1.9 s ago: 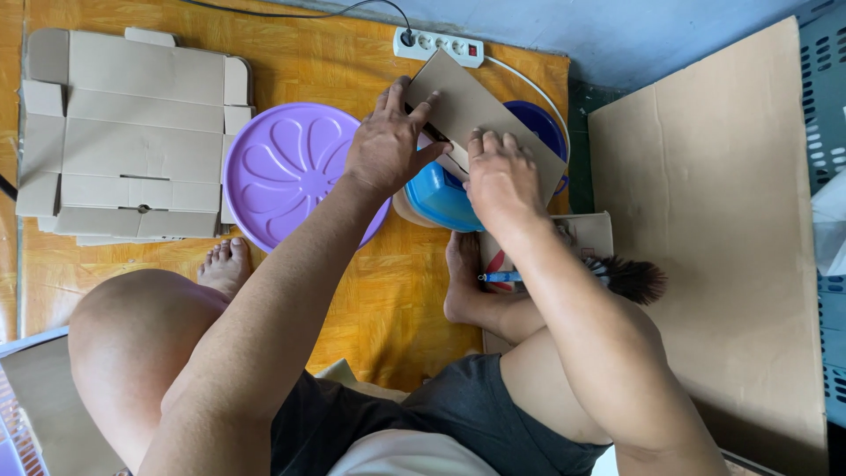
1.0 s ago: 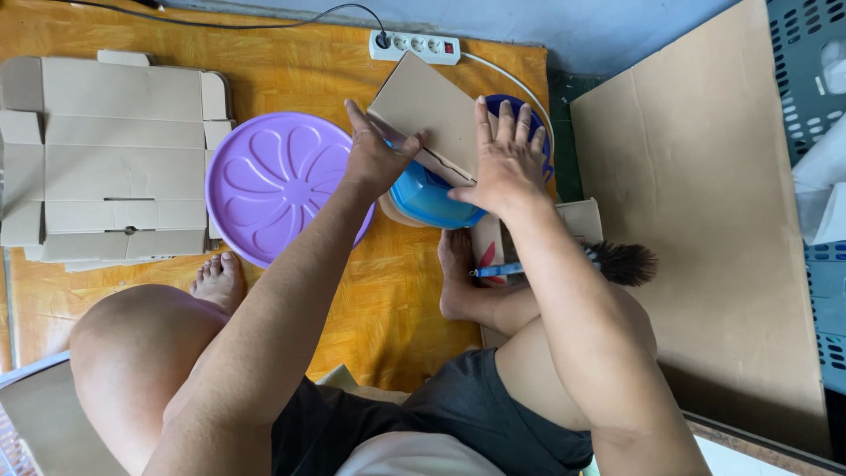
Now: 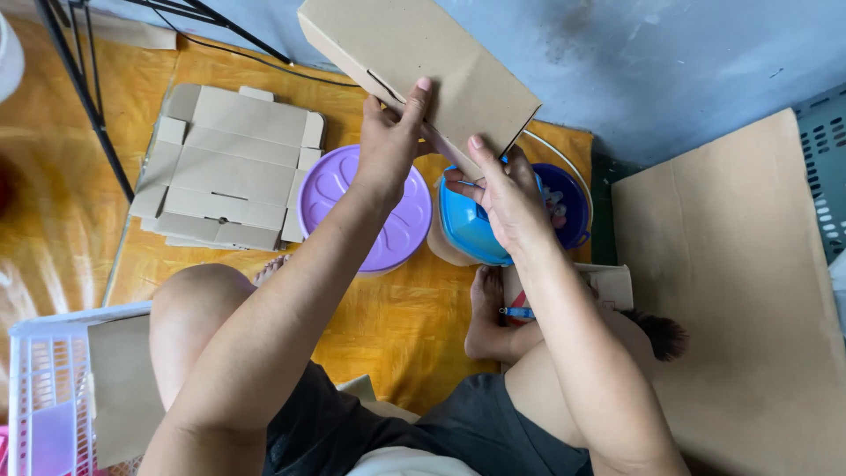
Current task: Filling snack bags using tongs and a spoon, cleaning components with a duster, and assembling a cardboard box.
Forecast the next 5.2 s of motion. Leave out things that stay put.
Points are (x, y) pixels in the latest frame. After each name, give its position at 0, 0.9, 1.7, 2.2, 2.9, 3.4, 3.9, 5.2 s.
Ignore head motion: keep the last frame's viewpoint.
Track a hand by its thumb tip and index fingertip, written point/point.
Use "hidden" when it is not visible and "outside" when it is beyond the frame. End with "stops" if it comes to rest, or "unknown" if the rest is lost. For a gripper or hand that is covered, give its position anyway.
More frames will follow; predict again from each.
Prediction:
closed brown cardboard box: (420, 69) (101, 239) (158, 397) (180, 385) (131, 335) (131, 335) hidden hidden
foldable die-cut cardboard box: (231, 165) (231, 165) (231, 165) (231, 165) (231, 165) (229, 158) (216, 147) (458, 97)
feather duster with blue handle: (634, 329) hidden hidden hidden hidden hidden hidden (618, 320)
left hand: (422, 83)/(407, 93) (65, 229)/(66, 217) (157, 409)/(150, 388) (179, 394)/(171, 389) (252, 240)/(250, 224) (247, 244)/(255, 237) (223, 212)/(238, 211) (363, 62)/(398, 16)
right hand: (474, 142)/(474, 137) (359, 189)/(354, 154) (374, 239)/(365, 205) (443, 267)/(432, 230) (442, 260)/(436, 232) (458, 268)/(450, 236) (461, 271)/(451, 235) (550, 301)/(538, 320)

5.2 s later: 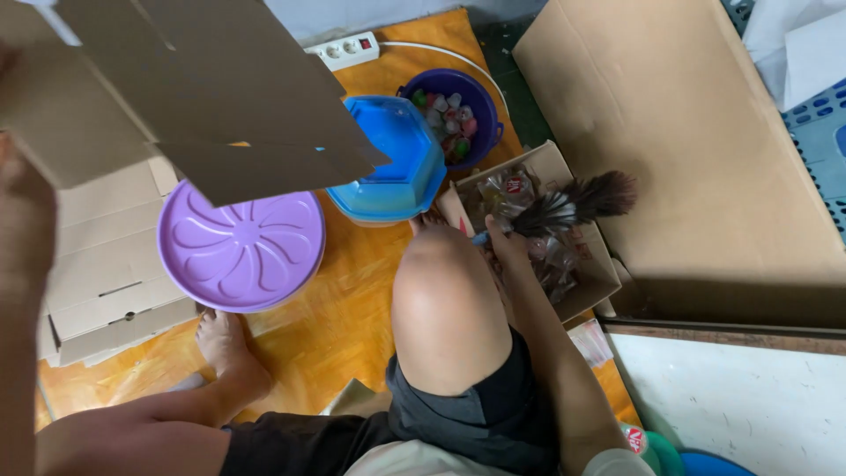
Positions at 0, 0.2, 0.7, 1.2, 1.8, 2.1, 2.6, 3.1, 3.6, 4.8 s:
foldable die-cut cardboard box: (218, 86) (252, 87) (306, 109) (320, 124) (311, 127) (311, 133) (306, 132) (299, 126) (268, 86) (187, 239)
feather duster with blue handle: (555, 212) (559, 204) outside (270, 178) (374, 143) (307, 137) (395, 139) (396, 116) (491, 7) (135, 264)
left hand: (40, 122)/(15, 41) (89, 136)/(94, 59) (182, 133)/(157, 115) (206, 166)/(191, 150) (207, 170)/(204, 155) (212, 172)/(197, 156) (208, 176)/(185, 156) (211, 171)/(225, 141) (164, 123)/(162, 117) outside
right hand: (489, 220)/(489, 241) (489, 217)/(511, 232) (549, 83)/(546, 79) (347, 257)/(348, 246) (371, 217)/(368, 226) (368, 228)/(361, 232) (386, 216)/(376, 227) (407, 188)/(392, 195) (478, 146)/(459, 138) (262, 332)/(270, 315)

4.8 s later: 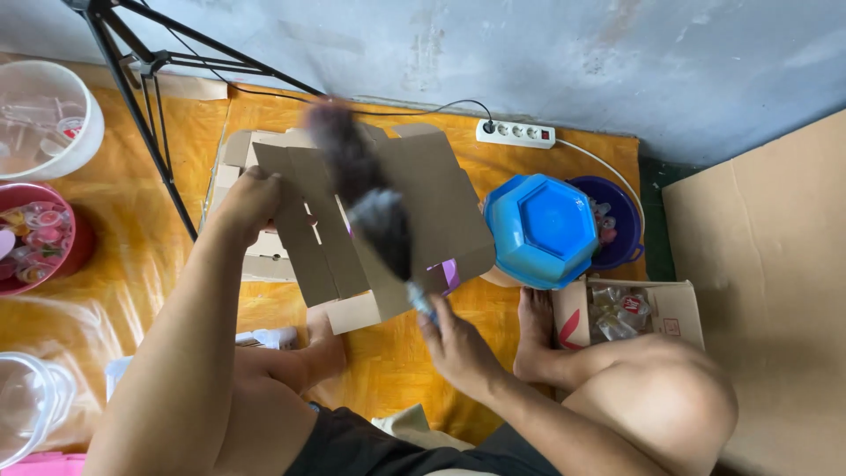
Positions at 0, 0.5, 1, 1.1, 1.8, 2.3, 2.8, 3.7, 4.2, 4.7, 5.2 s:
foldable die-cut cardboard box: (383, 218) (375, 212) (375, 219) (373, 213) (375, 189) (392, 171) (384, 133) (484, 172) (491, 199) (489, 201) (459, 211)
feather duster with blue handle: (381, 222) (341, 237) (433, 214) (467, 220) (648, 190) (662, 316) (724, 319) stops
left hand: (280, 178)/(275, 177) (288, 186)/(287, 179) (293, 190)/(281, 175) (295, 189)/(282, 174) (280, 144)/(282, 137) (310, 119)/(315, 111) (326, 81)/(320, 81) (335, 65)/(388, 80) (341, 91)/(371, 62) (351, 80)/(383, 75) (332, 75)/(352, 58)
right hand: (421, 316)/(424, 306) (411, 319)/(413, 328) (443, 291)/(447, 300) (441, 298)/(445, 304) (590, 255)/(570, 257) (607, 336)/(564, 321) (458, 282)/(513, 204) (670, 73)/(633, 82) (680, 110)/(629, 110) (660, 111)/(634, 118) (626, 106)/(587, 100)

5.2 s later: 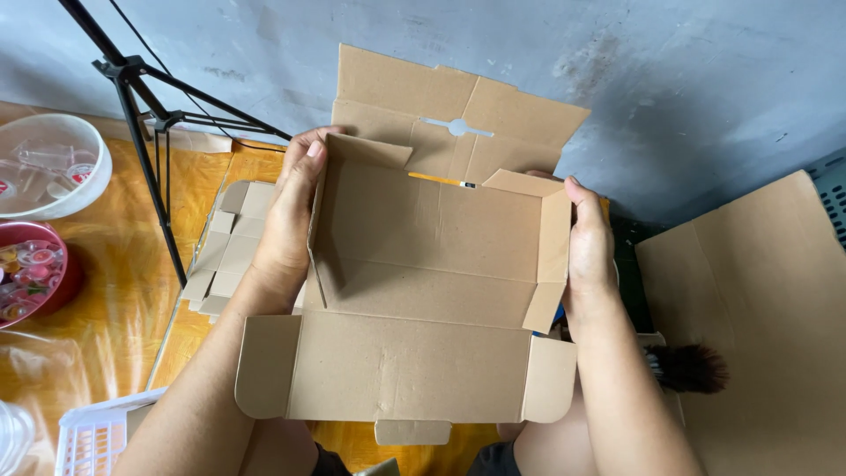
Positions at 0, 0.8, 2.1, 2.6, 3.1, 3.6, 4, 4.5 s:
foldable die-cut cardboard box: (426, 258) (411, 274) (440, 157) (445, 111) (445, 177) stops
left hand: (319, 144)/(338, 130) (321, 145)/(336, 141) (366, 181)/(363, 168) (370, 171)/(371, 161) (317, 142)/(346, 128) (325, 144)/(352, 144) (330, 149)/(343, 150) (327, 144)/(334, 134)
right hand: (562, 174)/(534, 168) (521, 201)/(523, 182) (472, 215)/(481, 200) (487, 210)/(517, 177) (583, 191)/(565, 175) (589, 179)/(563, 178) (584, 187)/(564, 180) (627, 188)/(591, 169)

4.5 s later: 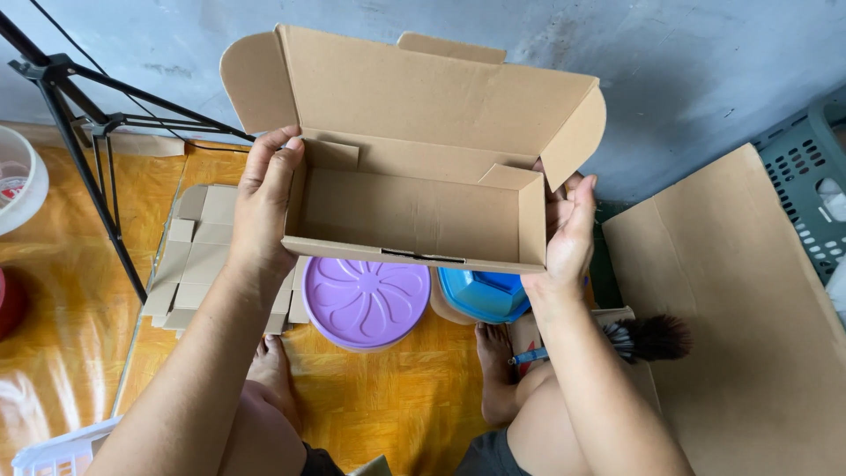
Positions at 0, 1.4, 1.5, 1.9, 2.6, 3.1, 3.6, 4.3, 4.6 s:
foldable die-cut cardboard box: (416, 178) (416, 205) (410, 205) (395, 208) (356, 276) (325, 272) stops
clear sealed plastic water cup: hidden hidden hidden hidden hidden hidden hidden (604, 394) (634, 411)
left hand: (289, 147)/(297, 136) (295, 165)/(294, 139) (291, 167)/(292, 137) (321, 173)/(311, 161) (325, 250)/(281, 241) (297, 228)/(282, 218) (305, 399)/(283, 343) (317, 417)/(290, 346) (309, 421)/(286, 346)
right hand: (593, 177)/(558, 160) (523, 183)/(523, 166) (507, 184)/(508, 170) (467, 207)/(482, 191) (404, 260)/(437, 246) (478, 219)/(468, 200) (641, 364)/(636, 364) (601, 391)/(612, 396) (653, 425)/(643, 415)

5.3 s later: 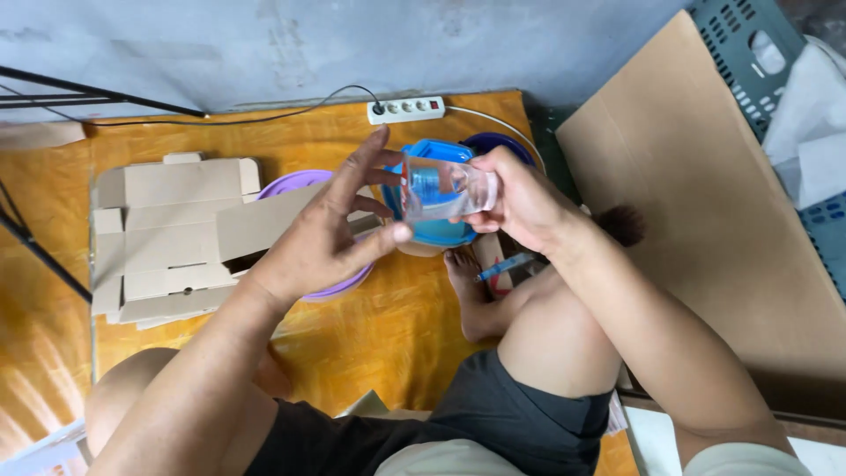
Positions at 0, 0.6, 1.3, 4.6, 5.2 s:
foldable die-cut cardboard box: (271, 227) (271, 227) (316, 223) hidden hidden
clear sealed plastic water cup: (447, 189) (359, 198) (350, 243) (312, 263) (312, 263)
left hand: (399, 223)/(383, 137) (336, 166)/(330, 167) (271, 231)/(290, 199) unknown
right hand: (481, 163)/(457, 197) (350, 224)/(341, 171) (352, 249)/(332, 216) (488, 203)/(492, 195) (481, 206)/(486, 197)

